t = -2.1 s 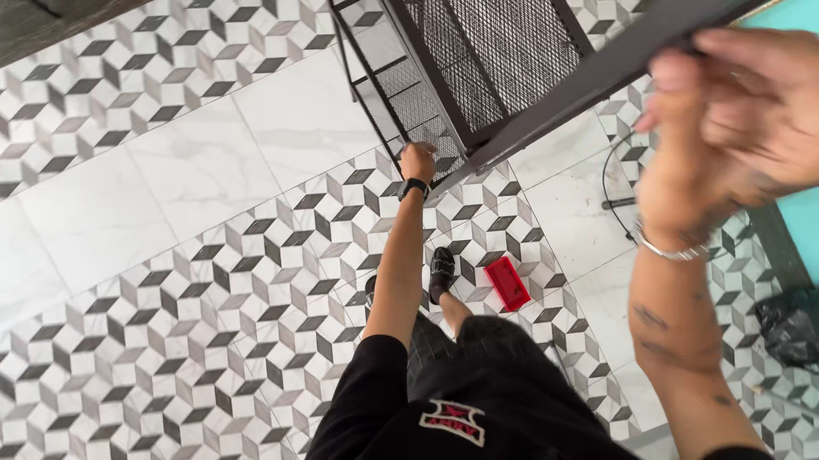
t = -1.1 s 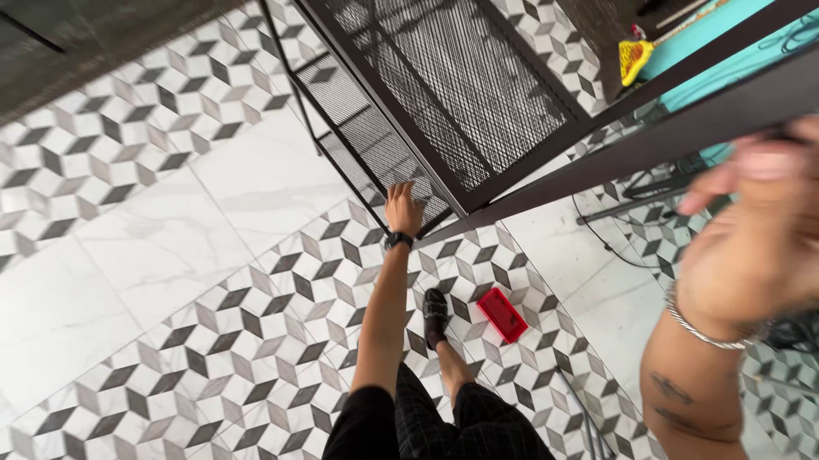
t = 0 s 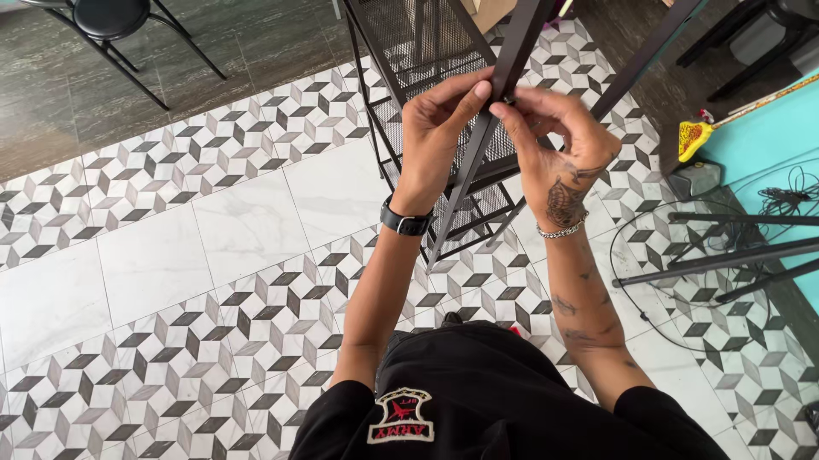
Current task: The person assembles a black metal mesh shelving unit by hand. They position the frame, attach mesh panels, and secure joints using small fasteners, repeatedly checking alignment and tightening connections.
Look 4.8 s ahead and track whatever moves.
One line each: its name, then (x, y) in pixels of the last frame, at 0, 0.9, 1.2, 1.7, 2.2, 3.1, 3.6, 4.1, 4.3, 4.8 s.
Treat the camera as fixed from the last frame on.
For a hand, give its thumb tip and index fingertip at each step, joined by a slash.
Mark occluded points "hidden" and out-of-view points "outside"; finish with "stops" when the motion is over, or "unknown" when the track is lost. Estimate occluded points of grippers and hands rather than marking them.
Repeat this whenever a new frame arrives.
black metal mesh shelf panel: (433, 57) (433, 57) (433, 57) (481, 113) (481, 82) (545, 58) (575, 51) hidden hidden hidden
left hand: (482, 93)/(491, 71) (429, 119)/(437, 102) (422, 147)/(406, 147) (447, 158)/(424, 140) (460, 134)/(429, 107) (461, 62)/(432, 19) (460, 41)/(450, 24) (444, 23)/(453, 38) stops
right hand: (498, 106)/(522, 97) (552, 160)/(579, 104) (525, 135)/(528, 141) (496, 157)/(494, 159) (515, 129)/(520, 136) (532, 99)/(523, 103) (511, 90)/(506, 54) (504, 92)/(502, 60) (507, 90)/(512, 63) (500, 99)/(514, 88)

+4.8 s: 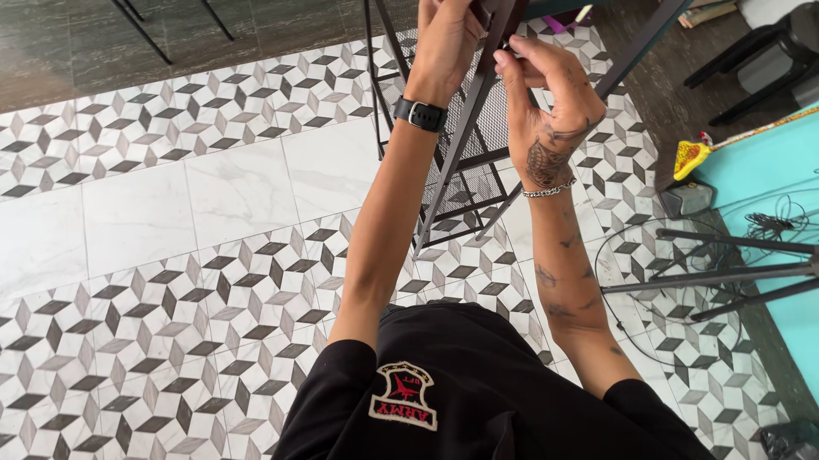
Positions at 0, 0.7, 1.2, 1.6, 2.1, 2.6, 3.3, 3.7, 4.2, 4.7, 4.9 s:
black metal mesh shelf panel: hidden (478, 2) outside outside outside outside outside outside outside outside outside
small black screw: (507, 49) (519, 53) (526, 67) (521, 61) (517, 66) (522, 63) (511, 67) (511, 70) (512, 67) (514, 70) (522, 73)
left hand: outside outside (509, 3)/outside (510, 0)/outside outside (505, 5)/outside stops
right hand: (503, 53)/(518, 40) (512, 58)/(529, 51) (518, 69)/(538, 66) (512, 63)/(530, 64) (510, 69)/(532, 68) (520, 59)/(517, 71) (511, 55)/(520, 66) (504, 62)/(524, 69) (505, 57)/(524, 77) (506, 61)/(525, 77) (515, 64)/(523, 85)

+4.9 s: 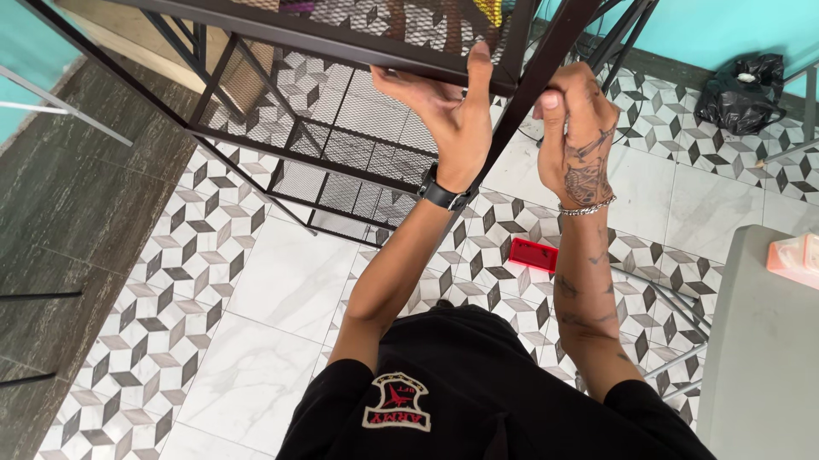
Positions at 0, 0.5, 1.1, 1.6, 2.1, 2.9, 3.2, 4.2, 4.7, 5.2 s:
black metal mesh shelf panel: (346, 22) (400, 24) (389, 17) (380, 15) (371, 13) (366, 13) (360, 12) (347, 18) (322, 24) (304, 34)
left hand: (484, 53)/(392, 41) (487, 49)/(393, 28) (485, 48)/(386, 25) (484, 48)/(386, 25) (486, 48)/(385, 27) (485, 49)/(385, 28) (484, 51)/(387, 30) (482, 53)/(388, 35) (478, 54)/(386, 45) (473, 54)/(384, 52)

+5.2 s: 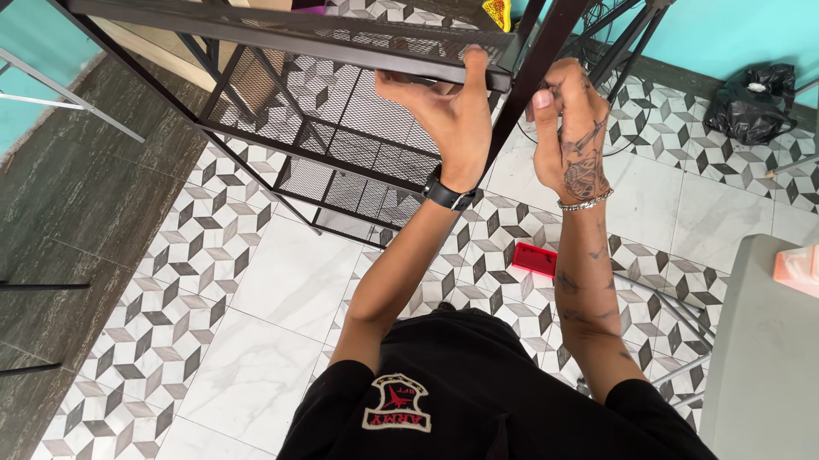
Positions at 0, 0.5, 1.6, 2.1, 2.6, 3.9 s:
black metal mesh shelf panel: (314, 33) (293, 44) (277, 49) (277, 49) (277, 49) hidden
left hand: (475, 52)/(389, 49) (481, 55)/(387, 56) (506, 179)/(488, 152) (544, 242)/(536, 192) (525, 343)/(520, 291) (558, 283)/(559, 262)
right hand: (543, 87)/(546, 92) (536, 86)/(539, 87) (553, 151)/(565, 109) (569, 246)/(599, 215) (555, 369)/(597, 344) (586, 299)/(603, 283)

